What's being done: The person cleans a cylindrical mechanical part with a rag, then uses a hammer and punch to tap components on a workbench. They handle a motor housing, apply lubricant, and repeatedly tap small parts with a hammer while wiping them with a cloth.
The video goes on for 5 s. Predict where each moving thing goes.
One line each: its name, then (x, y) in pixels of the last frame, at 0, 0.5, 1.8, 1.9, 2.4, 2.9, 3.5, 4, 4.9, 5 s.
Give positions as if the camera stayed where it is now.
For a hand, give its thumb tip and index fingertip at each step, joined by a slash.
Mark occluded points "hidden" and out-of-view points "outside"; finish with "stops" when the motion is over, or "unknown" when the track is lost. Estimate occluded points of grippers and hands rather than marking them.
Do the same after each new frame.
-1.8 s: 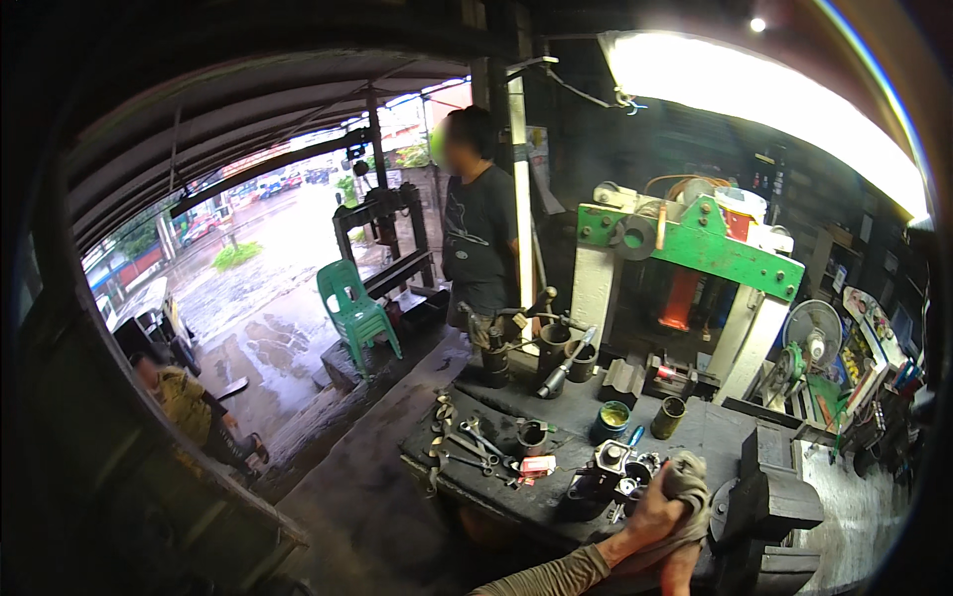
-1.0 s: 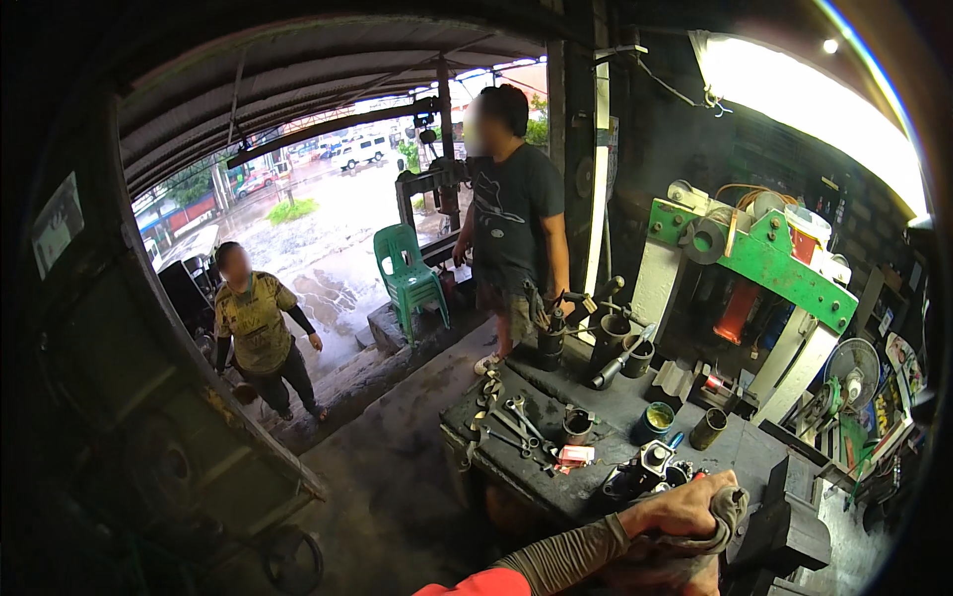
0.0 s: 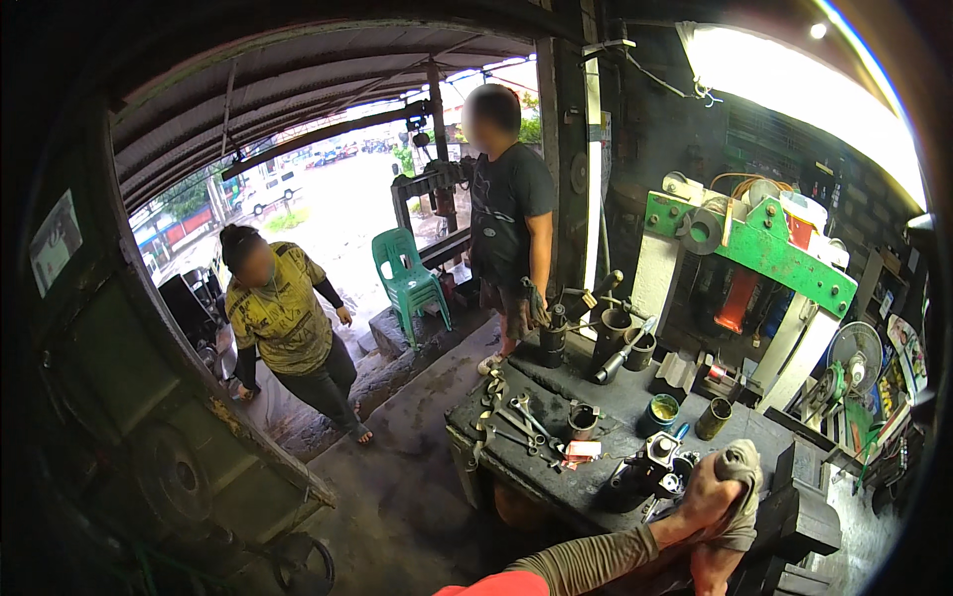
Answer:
large beige rag: (736, 495) (721, 509) (708, 511) (706, 513) (708, 524) (726, 546) (698, 511) (698, 501) (713, 515) (713, 515)
cylindrical motor armature: hidden hidden (713, 506) (714, 503) (679, 502) (672, 511) hidden hidden hidden hidden
left hand: (733, 481)/(740, 468) (724, 467)/(732, 460) (692, 459)/(698, 453) (691, 461)/(703, 458) (660, 478)/(678, 483) (661, 495)/(674, 483) (706, 518)/(718, 471) (704, 457)/(722, 462) (715, 484)/(715, 458) (711, 483)/(711, 460)
right hand: (723, 506)/(719, 492) (724, 526)/(719, 516) (718, 544)/(714, 537) (720, 544)/(717, 537) (753, 549)/(773, 520) (735, 584)/(752, 561) (663, 526)/(704, 482) (664, 525)/(691, 490) (683, 521)/(696, 501) (682, 524)/(695, 505)

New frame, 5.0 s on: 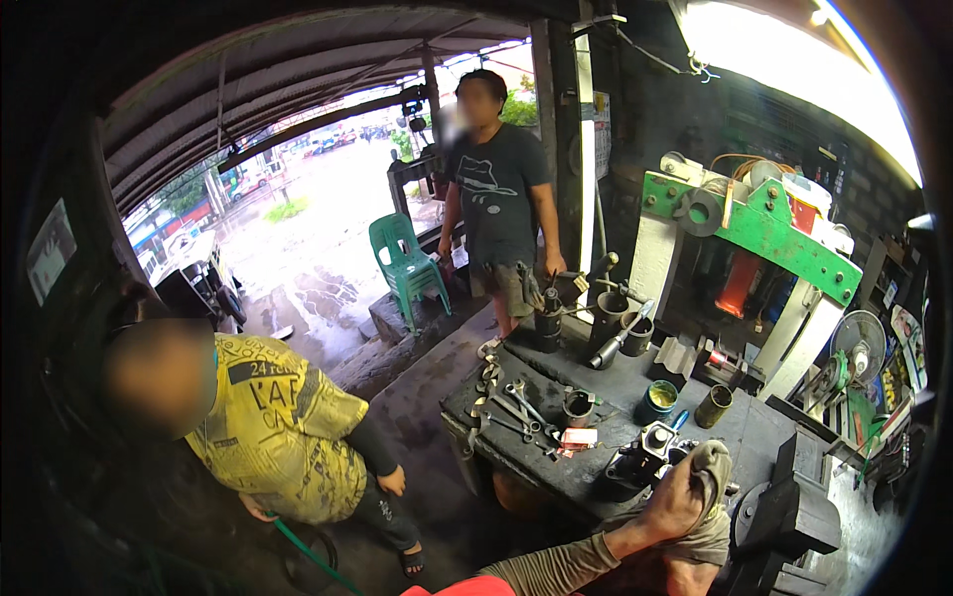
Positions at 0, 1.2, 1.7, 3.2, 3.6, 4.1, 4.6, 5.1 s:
large beige rag: (709, 507) (722, 518) (721, 511) (688, 492) (728, 525) (783, 526) (773, 457) (817, 446)
cylindrical motor armature: hidden hidden hidden (687, 511) (701, 519) (780, 485) (793, 478) (850, 495)
left hand: (708, 473)/(708, 448) (738, 486)/(743, 487) (723, 485)/(735, 488) (693, 436)/(718, 431) (709, 416)/(733, 429) (777, 395)/(789, 414) (790, 394)/(802, 410) (837, 361)/(848, 375)
right hand: (676, 515)/(690, 496) (682, 494)/(686, 481) (703, 487)/(702, 476) (682, 548)/(686, 530) (709, 595)/(731, 568) outside (788, 518)/(820, 502) (855, 535)/(843, 515)

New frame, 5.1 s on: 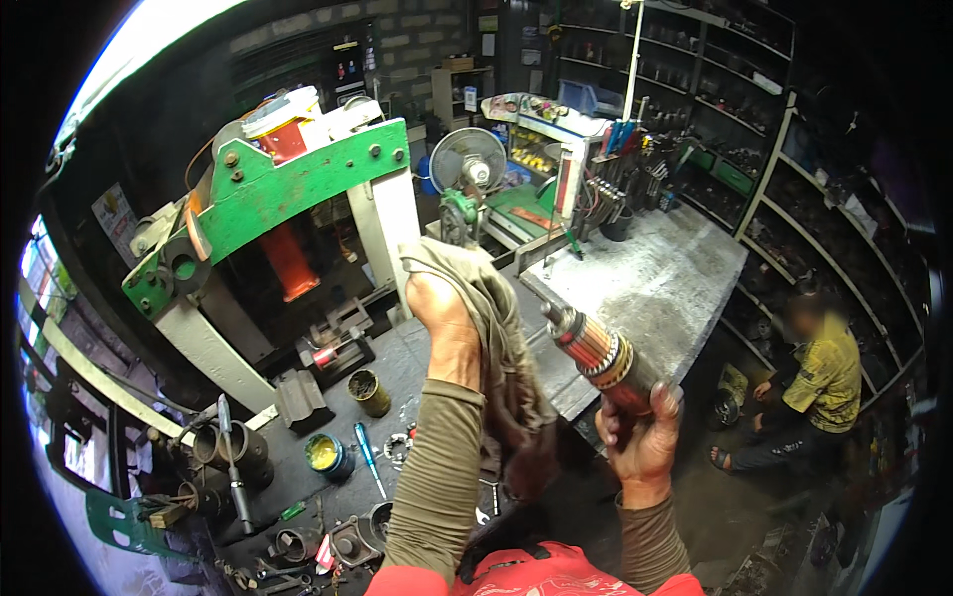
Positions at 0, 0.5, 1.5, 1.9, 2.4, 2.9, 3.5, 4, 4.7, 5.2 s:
large beige rag: (499, 343) (493, 384) stops
cylindrical motor armature: (603, 358) (540, 423) (387, 523) (385, 521) (383, 524) (385, 522) (369, 490) (447, 427) (458, 445) (449, 455)
left hand: (430, 250)/(460, 246) (356, 408)/(347, 379) (347, 504)/(350, 488) (346, 505)/(352, 490) (344, 506)/(353, 493) (343, 508)/(352, 497) (343, 508)/(351, 498) (341, 511)/(347, 502) (335, 515)/(340, 508) (323, 519)/(309, 500)
right hand: (666, 386)/(619, 377) (600, 411)/(574, 403) (409, 537)/(404, 504) (406, 538)/(388, 507) (408, 539)/(383, 508) (405, 539)/(380, 506) (387, 514)/(367, 458) (448, 429)/(463, 409) (468, 467)/(476, 447) (486, 489)/(476, 461)

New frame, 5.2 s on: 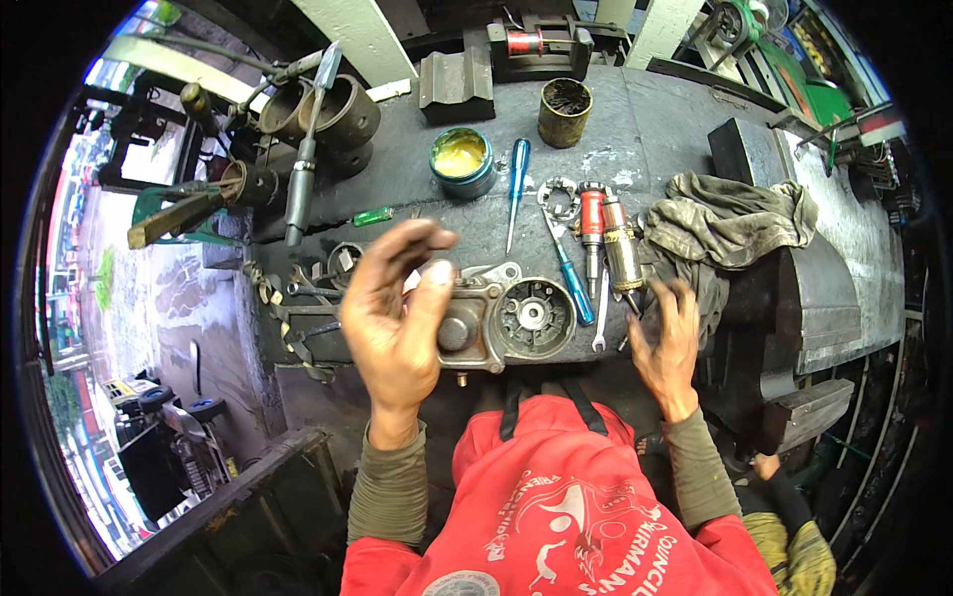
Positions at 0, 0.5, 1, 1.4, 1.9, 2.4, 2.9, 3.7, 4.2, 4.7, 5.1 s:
small dark gray rag: (697, 298) (697, 298) (697, 298) (697, 298) (710, 216) (701, 250) stops
ball-peen hammer: hidden hidden hidden hidden (730, 322) (730, 322) (717, 301) hidden hidden hidden hidden
left hand: (431, 269)/(421, 226) (451, 433)/(456, 435) (450, 427)/(469, 429) (442, 441)/(447, 451) (432, 345)/(430, 330) (507, 272)/(490, 229) (502, 269)/(492, 235) (501, 269)/(493, 242) (529, 304)/(523, 267) (498, 309)/(503, 282) (488, 310)/(496, 293)
right hand: (637, 320)/(655, 283) (623, 446)/(627, 446) (615, 383)/(617, 370) (676, 326)/(687, 310) (754, 189)/(760, 176) (663, 314)/(678, 300) (664, 299)/(675, 293) (719, 341)/(723, 347) (733, 396)/(740, 399) (780, 422)/(780, 424) (778, 415)/(770, 426)

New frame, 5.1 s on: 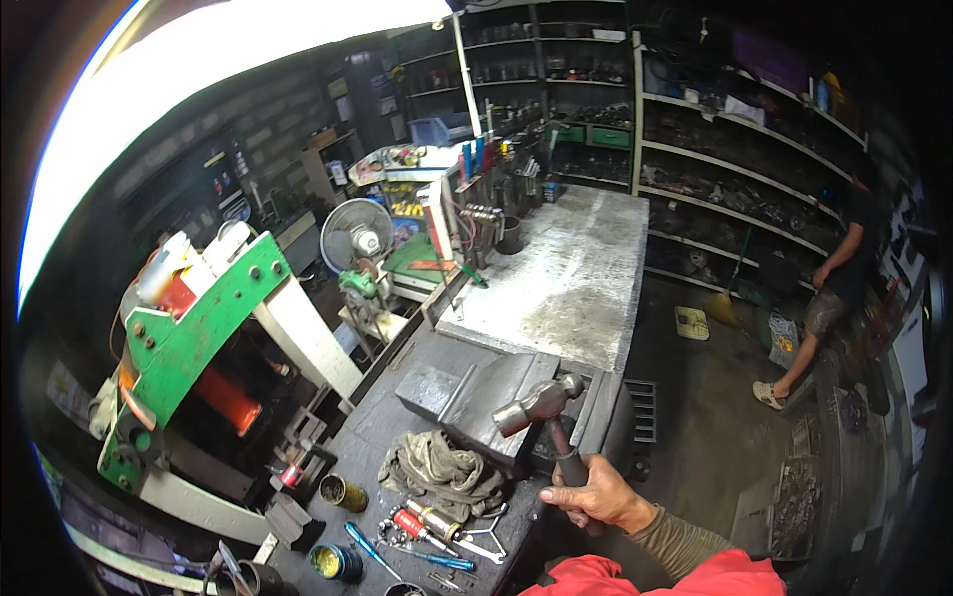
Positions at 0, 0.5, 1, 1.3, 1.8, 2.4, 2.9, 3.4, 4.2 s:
ball-peen hammer: (551, 429) (589, 411) (578, 412) (579, 413) (580, 426) (463, 524) outside outside outside
left hand: outside outside/(361, 588) (359, 581)/(340, 572) (355, 583)/(341, 571) outside/(351, 585) outside/(340, 593) (376, 575)/(348, 566) stops
right hand: (542, 494)/(562, 492) (532, 489)/(549, 496) (524, 487)/(538, 492) (524, 487)/(533, 490) (522, 492)/(532, 493) (508, 549)/(521, 543) (499, 572)/(508, 566) (500, 570)/(514, 561) (513, 568)/(525, 561)

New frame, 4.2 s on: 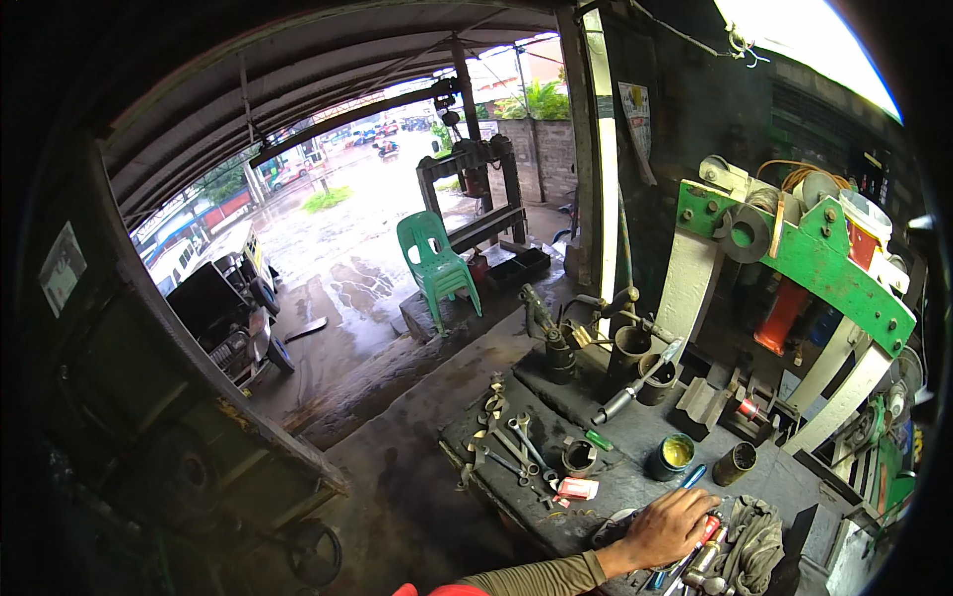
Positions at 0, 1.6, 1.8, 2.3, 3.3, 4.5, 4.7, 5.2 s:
ball-peen hammer: (710, 586) outside outside outside outside outside stops
left hand: (703, 521)/(714, 497) (699, 530)/(708, 513) (696, 526)/(705, 514) (688, 523)/(697, 511) (695, 519)/(701, 505) (672, 483)/(678, 466) (628, 470)/(635, 455) (587, 479)/(594, 467)

